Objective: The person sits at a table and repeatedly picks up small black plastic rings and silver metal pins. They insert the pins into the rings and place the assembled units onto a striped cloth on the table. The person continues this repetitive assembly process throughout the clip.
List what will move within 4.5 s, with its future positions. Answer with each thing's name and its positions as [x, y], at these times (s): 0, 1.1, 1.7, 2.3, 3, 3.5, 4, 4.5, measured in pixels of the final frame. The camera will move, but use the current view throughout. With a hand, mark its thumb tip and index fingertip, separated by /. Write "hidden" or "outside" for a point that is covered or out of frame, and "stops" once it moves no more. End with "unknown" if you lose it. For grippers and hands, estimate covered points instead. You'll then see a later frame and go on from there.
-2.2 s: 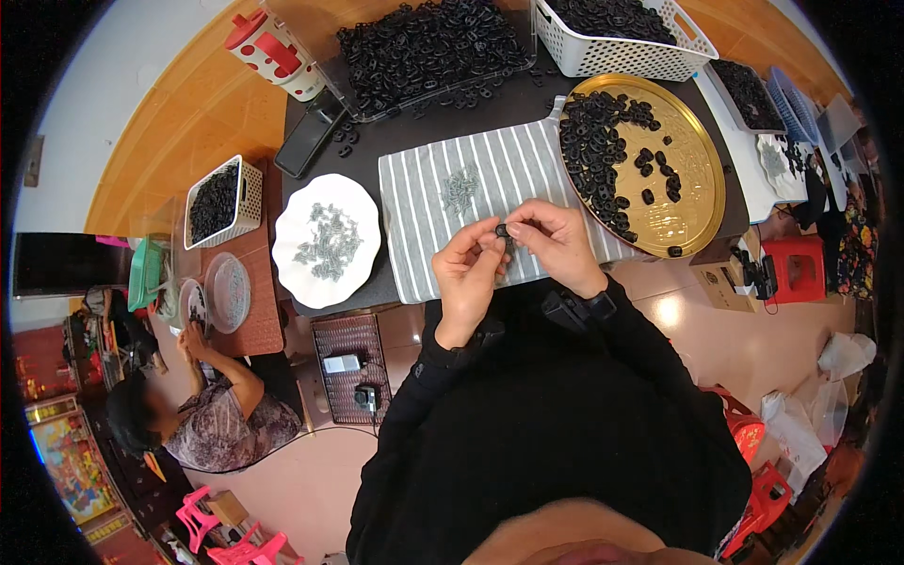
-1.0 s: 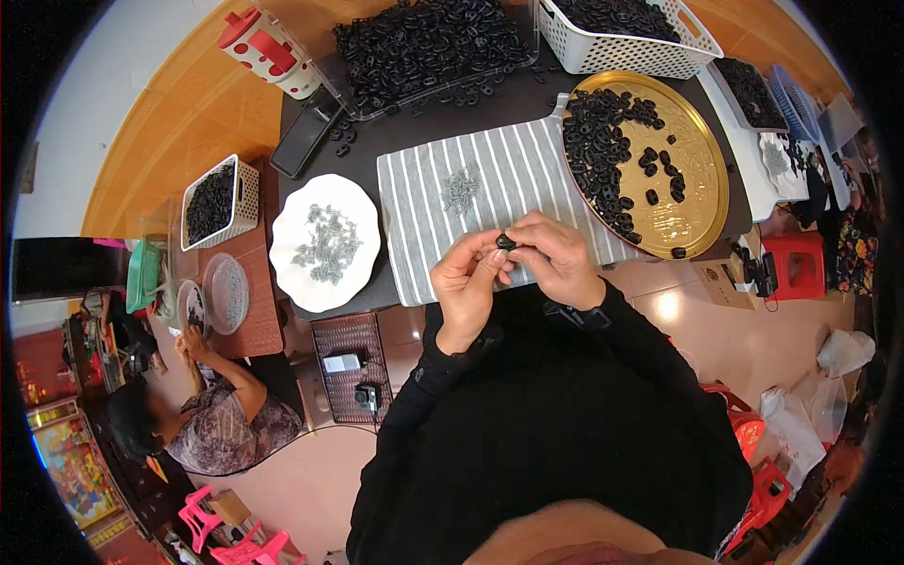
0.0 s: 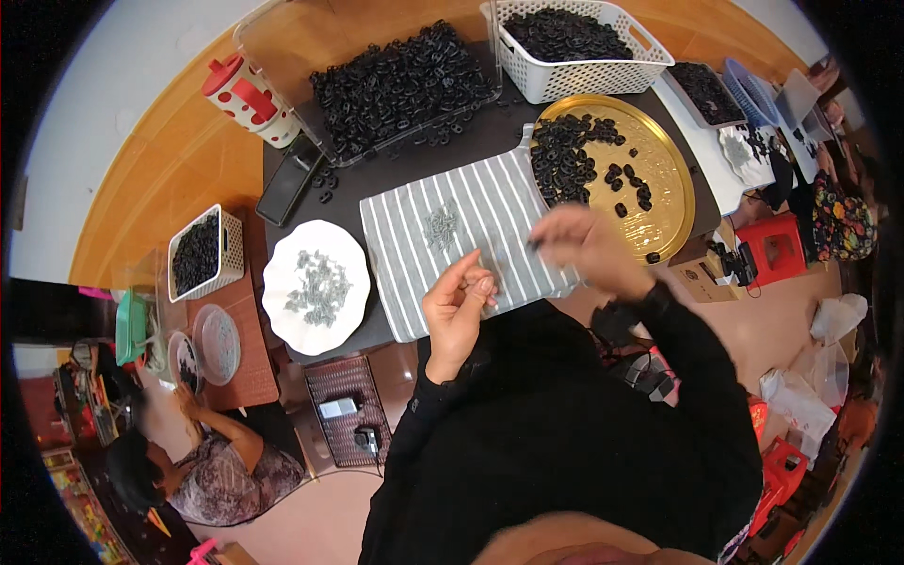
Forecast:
small black plastic insert: [653, 258] [653, 258] [648, 257] [614, 261] [558, 267] [505, 268] [453, 269] [454, 269]
left hand: [486, 281]/[480, 251] [483, 281]/[481, 263] [480, 279]/[476, 260] [479, 279]/[477, 260] [494, 282]/[494, 268] [460, 280]/[462, 266] [454, 271]/[458, 261] [456, 272]/[459, 262]
right hand: [543, 255]/[532, 235] [639, 195]/[630, 179] [654, 258]/[660, 245] [601, 221]/[602, 213] [571, 266]/[570, 262] [479, 276]/[482, 274] [465, 201]/[464, 197] [480, 209]/[465, 202]

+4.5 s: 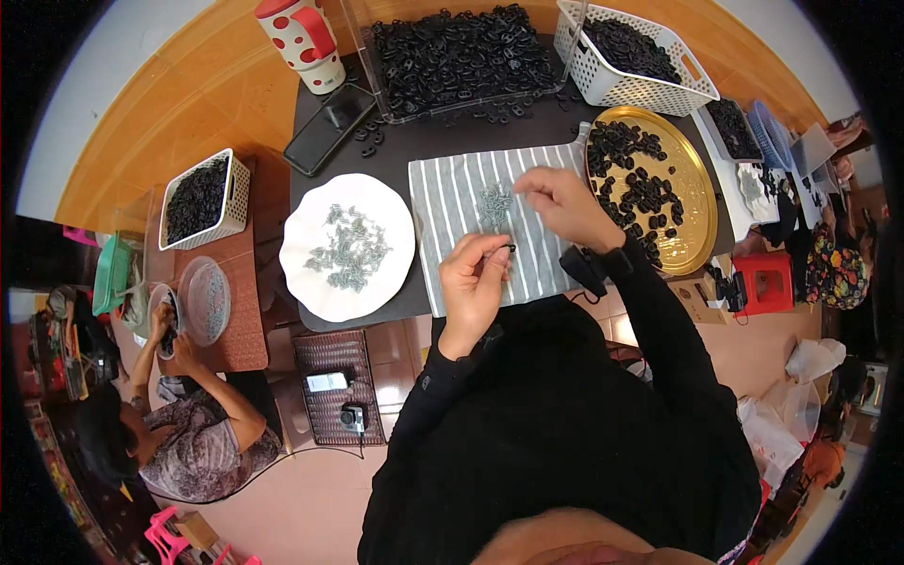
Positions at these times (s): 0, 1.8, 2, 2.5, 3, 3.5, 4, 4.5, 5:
small black plastic insert: [510, 247] [528, 242] [528, 242] [527, 244] [526, 242] [521, 245] [522, 246] [522, 245] [534, 254]
black oval plastic ring: hidden hidden hidden hidden hidden hidden hidden [578, 239] [537, 233]
left hand: [503, 251]/[508, 242] [519, 248]/[519, 222] [520, 247]/[518, 221] [521, 250]/[519, 225] [519, 247]/[517, 225] [513, 251]/[514, 228] [512, 251]/[512, 225] [514, 248]/[513, 224] [524, 257]/[525, 224]
right hand: [532, 193]/[518, 184] [533, 230]/[528, 234] [532, 230]/[527, 235] [531, 237]/[532, 241] [536, 227]/[529, 217] [550, 246]/[548, 228] [672, 236]/[672, 225] [587, 246]/[582, 234] [546, 230]/[539, 225]

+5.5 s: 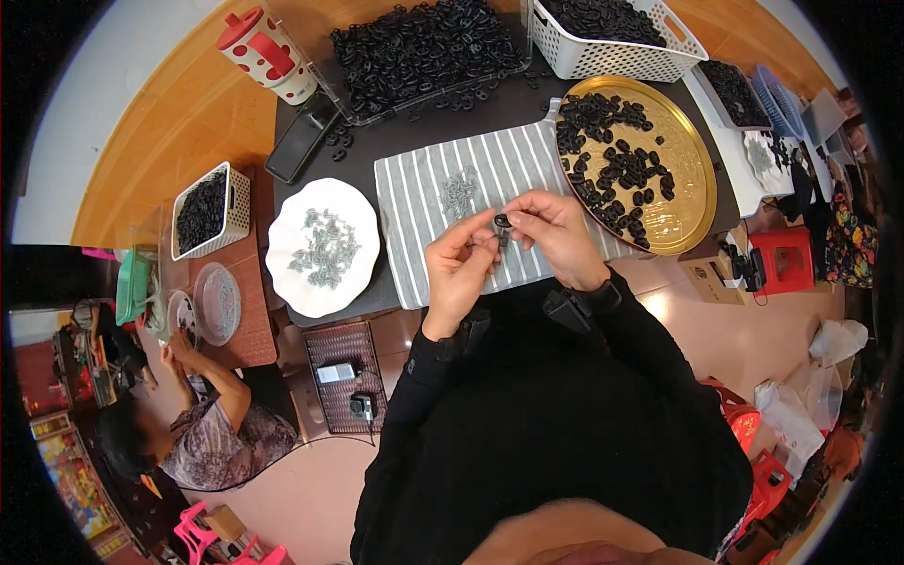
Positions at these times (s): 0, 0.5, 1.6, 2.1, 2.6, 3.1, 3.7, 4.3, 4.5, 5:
black oval plastic ring: hidden hidden hidden hidden hidden hidden hidden hidden [616, 213] [562, 219]
left hand: [495, 242]/[494, 213] [493, 242]/[497, 215] [486, 235]/[487, 214] [489, 238]/[490, 216] [489, 242]/[489, 224] [494, 241]/[488, 209] [490, 239]/[491, 216] [489, 240]/[490, 218] [510, 249]/[513, 229] [506, 237]/[507, 223]
right hand: [511, 214]/[504, 213] [510, 217]/[503, 215] [503, 231]/[498, 219] [503, 237]/[500, 219] [503, 240]/[500, 226] [591, 168]/[583, 155] [654, 200]/[655, 189] [648, 211]/[661, 205] [622, 225]/[635, 216] [670, 151]/[667, 141]

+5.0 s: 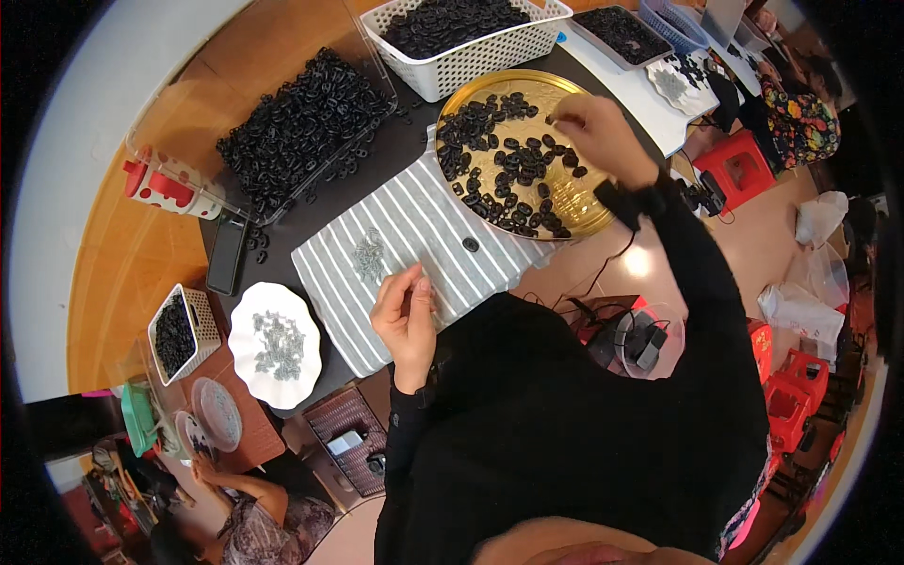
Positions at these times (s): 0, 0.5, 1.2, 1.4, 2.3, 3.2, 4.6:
small black plastic insert: [549, 120] [515, 179] [447, 296] [389, 313] [400, 288] [410, 281] [412, 282]
left hand: [425, 281]/[421, 267] [417, 282]/[415, 264] [440, 302]/[439, 289] [384, 319]/[385, 311] [391, 295]/[384, 274] [402, 288]/[397, 273] [402, 289]/[400, 274]
right hand: [560, 127]/[554, 119] [558, 131]/[563, 126] [456, 303]/[453, 302] [446, 284]/[442, 281] [416, 274]/[408, 276] [415, 271]/[407, 271] [418, 287]/[403, 254]

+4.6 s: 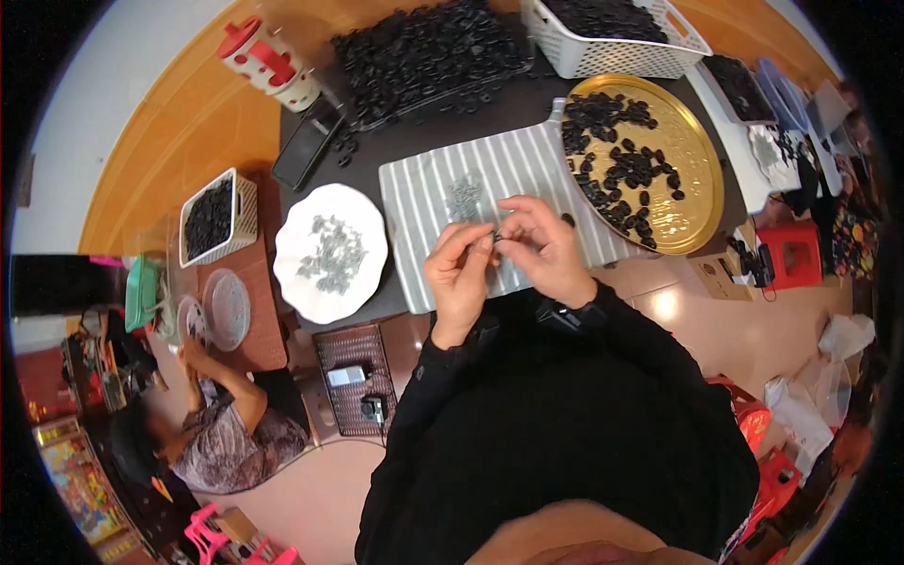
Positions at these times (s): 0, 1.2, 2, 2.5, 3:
black oval plastic ring: [568, 220] [516, 216] [506, 227] stops
left hand: [487, 241]/[492, 225] [505, 244]/[502, 215] stops
right hand: [504, 244]/[502, 206] [525, 219]/[515, 210] [521, 229]/[510, 221] [512, 243]/[506, 217] [517, 243]/[510, 220]

